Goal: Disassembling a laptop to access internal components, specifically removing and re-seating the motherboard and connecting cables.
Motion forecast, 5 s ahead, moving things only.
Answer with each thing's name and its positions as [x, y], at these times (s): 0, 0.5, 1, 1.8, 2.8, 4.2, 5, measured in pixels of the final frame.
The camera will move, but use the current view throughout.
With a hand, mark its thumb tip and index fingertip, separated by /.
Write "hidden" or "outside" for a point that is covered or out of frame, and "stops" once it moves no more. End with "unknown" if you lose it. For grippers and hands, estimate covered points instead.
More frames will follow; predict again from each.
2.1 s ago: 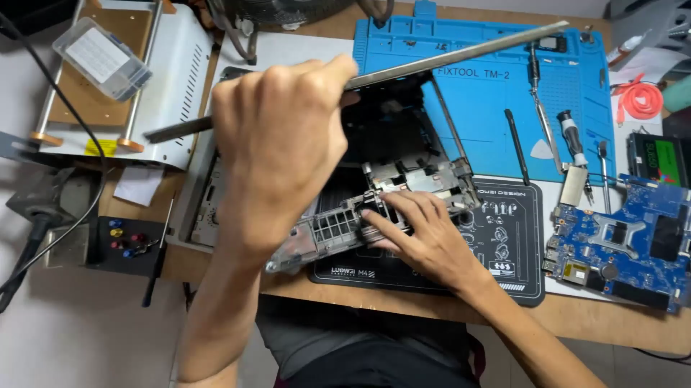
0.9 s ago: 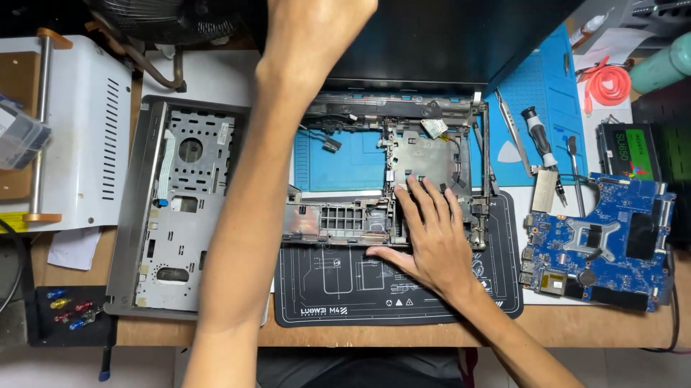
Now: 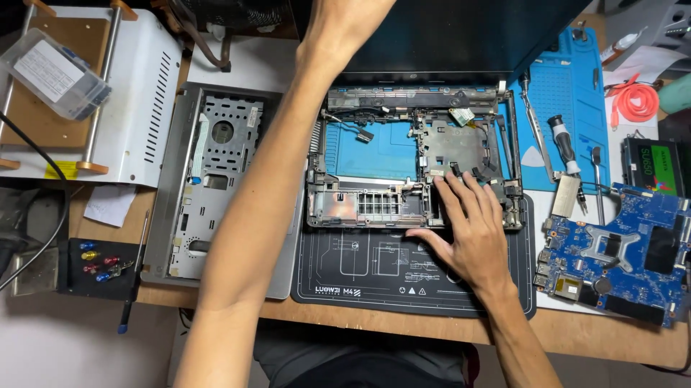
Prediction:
blue laptop motherboard: [618, 252] [618, 252] [618, 252] [618, 252] [625, 246] [413, 157] [402, 179]
black display cable: [351, 125] [351, 125] [351, 125] [351, 125] [351, 125] [357, 83] [326, 82]
right hand: [407, 231]/[434, 178] [416, 231]/[443, 190] [440, 217]/[448, 208] [620, 268]/[629, 261] [683, 284]/outside [467, 158]/[465, 144] [455, 180]/[450, 168]

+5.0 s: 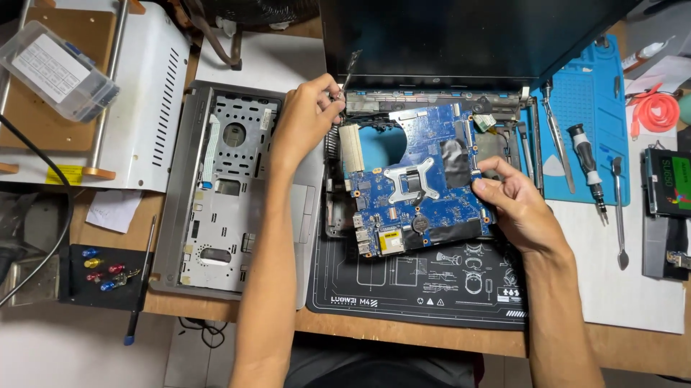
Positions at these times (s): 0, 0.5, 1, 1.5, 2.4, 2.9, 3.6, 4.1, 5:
blue laptop motherboard: [417, 181] [411, 181] [410, 177] [404, 168] [397, 171] [392, 172] [387, 173] stops
black display cable: [345, 82] [343, 97] [332, 85] [328, 80] [322, 77] [327, 74] [320, 82] [355, 93] [339, 79]
left hand: [343, 104]/[343, 104] [346, 114]/[346, 110] [342, 99]/[342, 95] [338, 90]/[333, 91] [336, 87]/[331, 93] [340, 88]/[337, 93] [332, 90]/[333, 92] [349, 97]/[356, 97] [344, 88]/[342, 90]
right hand: [479, 185]/[473, 173] [470, 185]/[463, 172] [470, 182]/[467, 164] [460, 183]/[457, 164] [455, 190]/[449, 164] [456, 177]/[447, 168] [449, 174]/[445, 167] [379, 123]/[376, 90] [372, 121]/[369, 117]

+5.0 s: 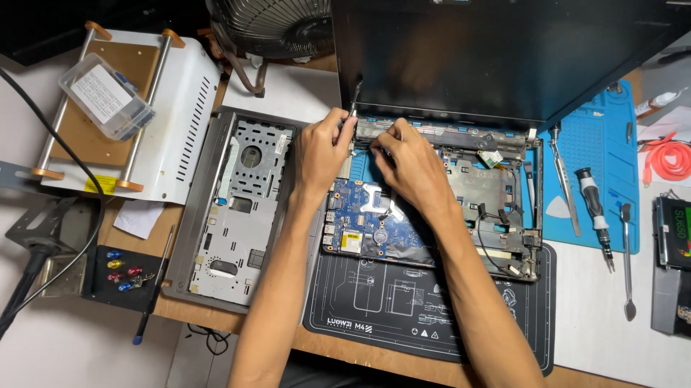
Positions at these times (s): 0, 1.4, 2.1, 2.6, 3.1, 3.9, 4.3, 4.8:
black display cable: [353, 109] [345, 128] [371, 135] [378, 139] [370, 138] stops
left hand: [354, 121]/[353, 122] [345, 111]/[349, 114] [348, 114]/[359, 113] [346, 162]/[344, 145] [344, 138]/[345, 129] [346, 140]/[348, 130] stops
right hand: [379, 153]/[376, 149] [380, 153]/[363, 144] [374, 138]/[377, 129] [390, 130]/[394, 130] [391, 137]/[382, 136] [379, 148]/[380, 144] [376, 145]/[378, 143] [379, 137]/[384, 137]

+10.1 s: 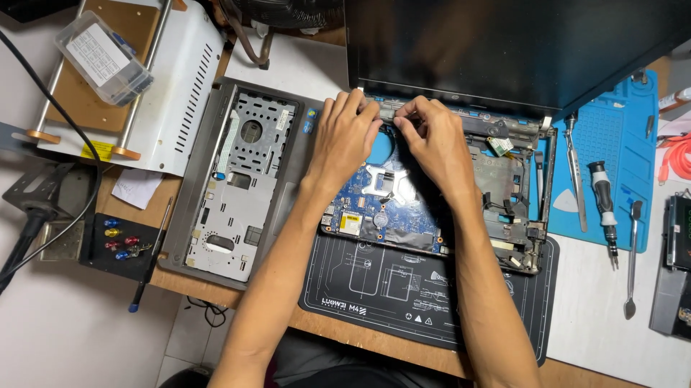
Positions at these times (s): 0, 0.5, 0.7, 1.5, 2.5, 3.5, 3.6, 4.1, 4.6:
black display cable: [388, 122] [399, 125] [400, 124] [401, 120] [402, 120] stops
left hand: [380, 122]/[372, 123] [389, 126]/[388, 127] [393, 126]/[392, 127] stops
right hand: [397, 121]/[399, 118] [411, 134]/[407, 126] [409, 132]/[405, 124] [408, 121]/[407, 116] [411, 121]/[411, 117] [418, 119]/[415, 119] stops

